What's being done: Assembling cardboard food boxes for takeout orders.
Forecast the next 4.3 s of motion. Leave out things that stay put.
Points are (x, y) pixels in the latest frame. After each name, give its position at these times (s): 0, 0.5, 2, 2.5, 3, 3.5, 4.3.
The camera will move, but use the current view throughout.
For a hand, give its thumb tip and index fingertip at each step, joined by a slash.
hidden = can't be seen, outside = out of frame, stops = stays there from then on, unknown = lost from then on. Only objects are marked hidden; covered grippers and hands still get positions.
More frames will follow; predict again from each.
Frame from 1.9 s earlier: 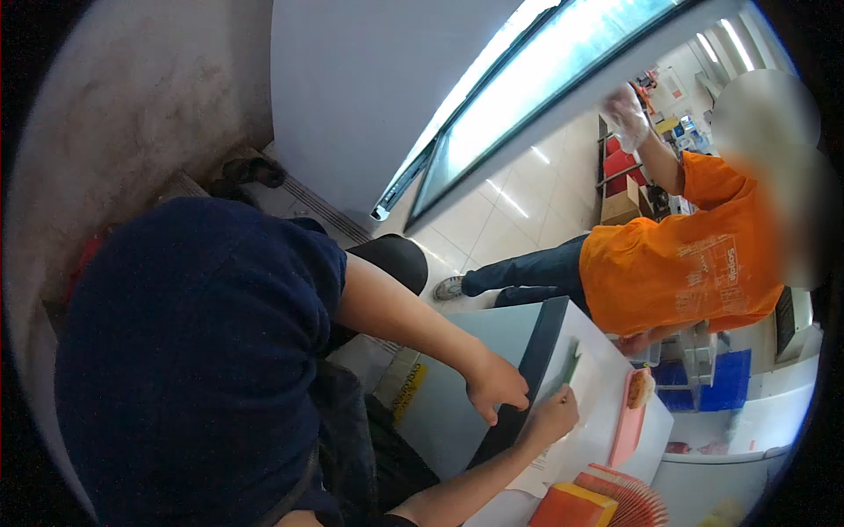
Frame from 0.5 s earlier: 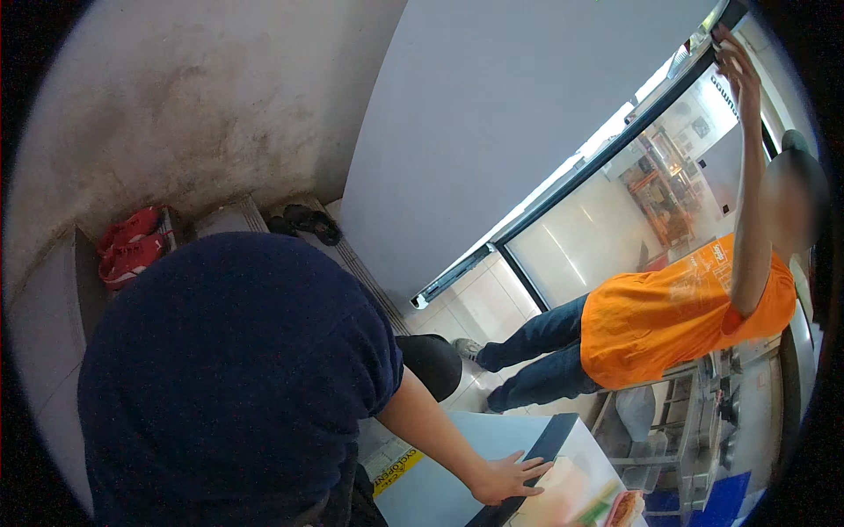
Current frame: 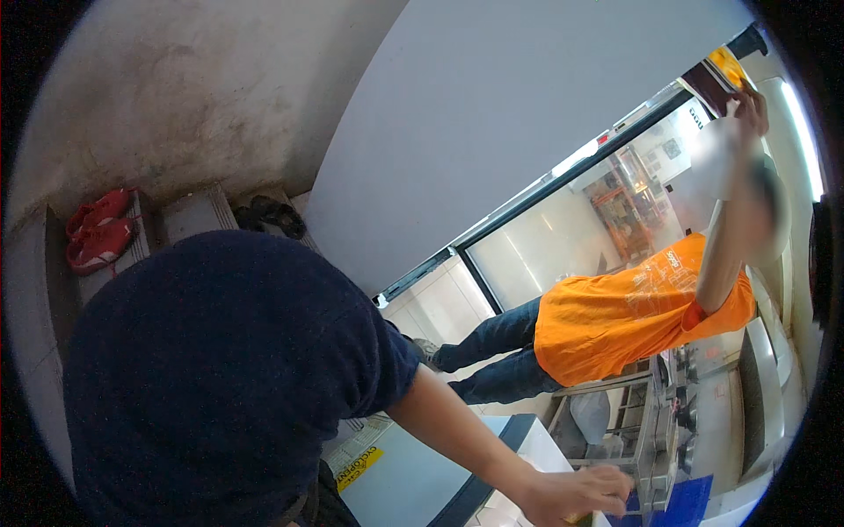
orange, green and white cardboard food box: (547, 507) (545, 522) (624, 504) (593, 461) (569, 480) (547, 471) (562, 471)
left hand: outside/(622, 508) outside/(579, 520) outside (595, 471)/(596, 465) (530, 523)/(553, 519) (523, 517)/(559, 508) (529, 508)/(564, 505)
right hand: (587, 525)/(585, 526) outside outside (544, 505)/(560, 498) (556, 520)/(565, 520) outside outside

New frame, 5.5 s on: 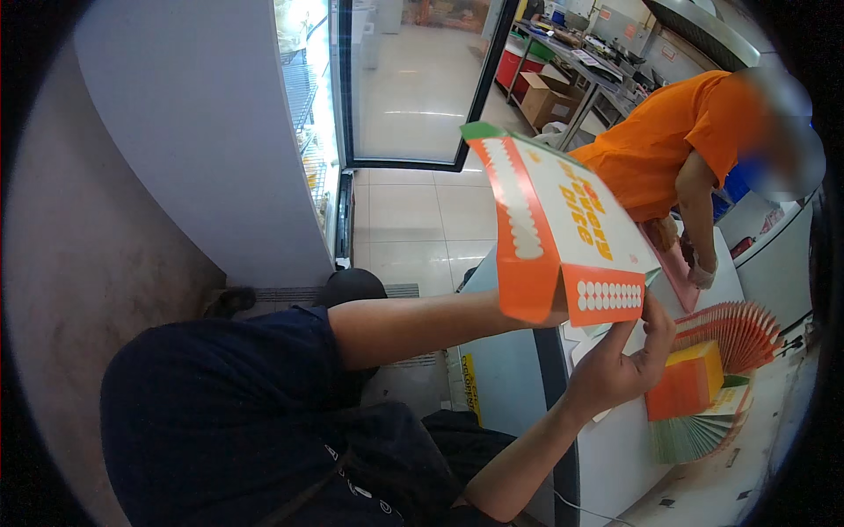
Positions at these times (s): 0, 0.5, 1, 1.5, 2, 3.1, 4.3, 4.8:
orange, green and white cardboard food box: (575, 237) (615, 208) (548, 355) (552, 345) (550, 335) (533, 332) (567, 300) (571, 309)
left hand: (597, 314)/(620, 283) (622, 247)/(633, 250) (631, 289)/(646, 274) (605, 285)/(617, 279) (609, 265)/(624, 261) (604, 296)/(602, 290) (628, 281)/(632, 270) (638, 293)/(637, 284)
right hand: (631, 302)/(643, 292) (617, 290)/(645, 284) (605, 312)/(591, 336) (655, 321)/(650, 311) (640, 309)/(634, 301) (619, 310)/(614, 303) (647, 302)/(646, 297) (654, 312)/(652, 310)

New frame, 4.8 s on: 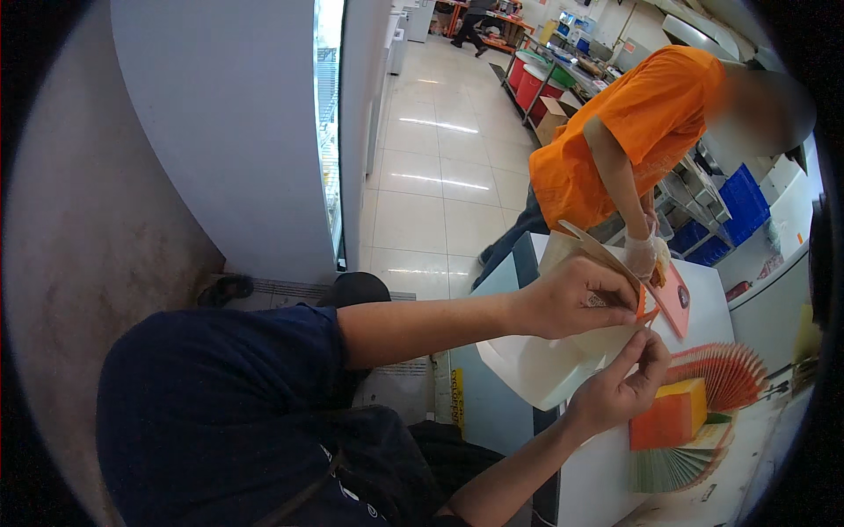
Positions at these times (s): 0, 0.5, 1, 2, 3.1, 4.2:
orange, green and white cardboard food box: (564, 329) (560, 306) (577, 279) (566, 356) (641, 349) (625, 296)
left hand: (630, 319)/(630, 311) (629, 338)/(629, 328) (621, 259)/(630, 265) (624, 319)/(604, 320) (594, 403)/(645, 297) (619, 280)/(624, 218)
right hand: (644, 339)/(642, 338) (633, 338)/(632, 338) (622, 325)/(663, 308) (634, 344)/(637, 328) (689, 370)/(693, 343) (610, 338)/(635, 321)

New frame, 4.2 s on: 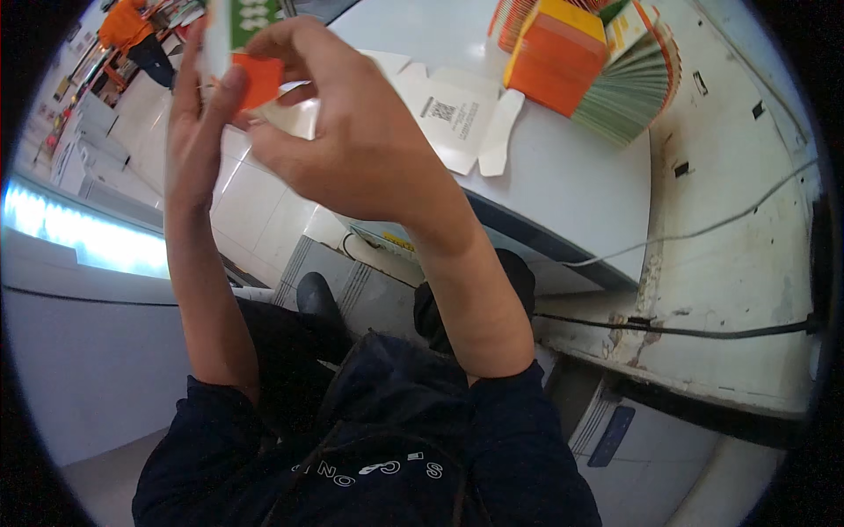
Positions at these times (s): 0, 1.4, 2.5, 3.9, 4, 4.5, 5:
orange, green and white cardboard food box: (251, 63) (261, 46) (282, 33) (316, 116) (261, 114) (252, 137) (271, 147)
left hand: (225, 68)/(196, 33) (205, 70)/(204, 31) (285, 57)/(236, 31) (316, 75)/(321, 60) (298, 60)/(301, 61) (227, 53)/(248, 35) (268, 63)/(269, 50)
right hand: (258, 116)/(272, 60) (256, 74)/(266, 48) (346, 61)/(342, 55) (379, 18)/(384, 5) (362, 9)/outside (317, 33)/(318, 9) (325, 38)/(338, 21)

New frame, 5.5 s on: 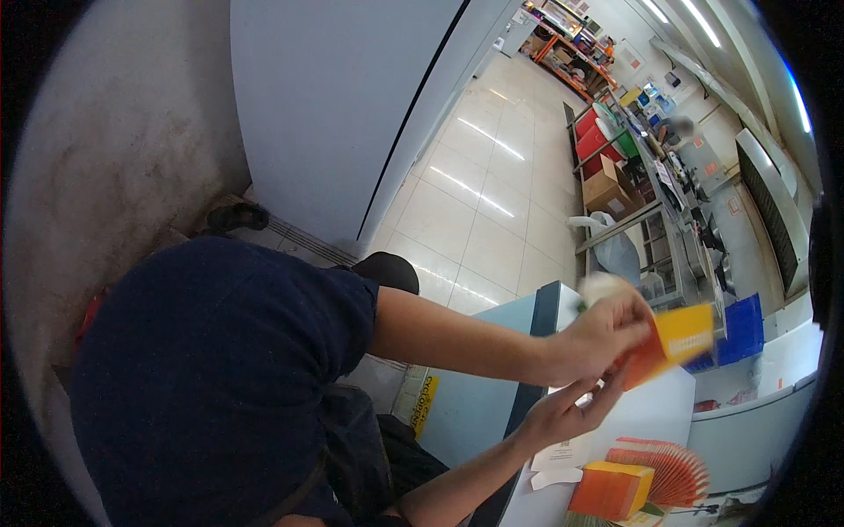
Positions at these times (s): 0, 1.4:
orange, green and white cardboard food box: (646, 336) (587, 432)
left hand: (648, 340)/(650, 337) (593, 432)/(638, 386)
right hand: (602, 373)/(624, 365) (589, 447)/(620, 416)

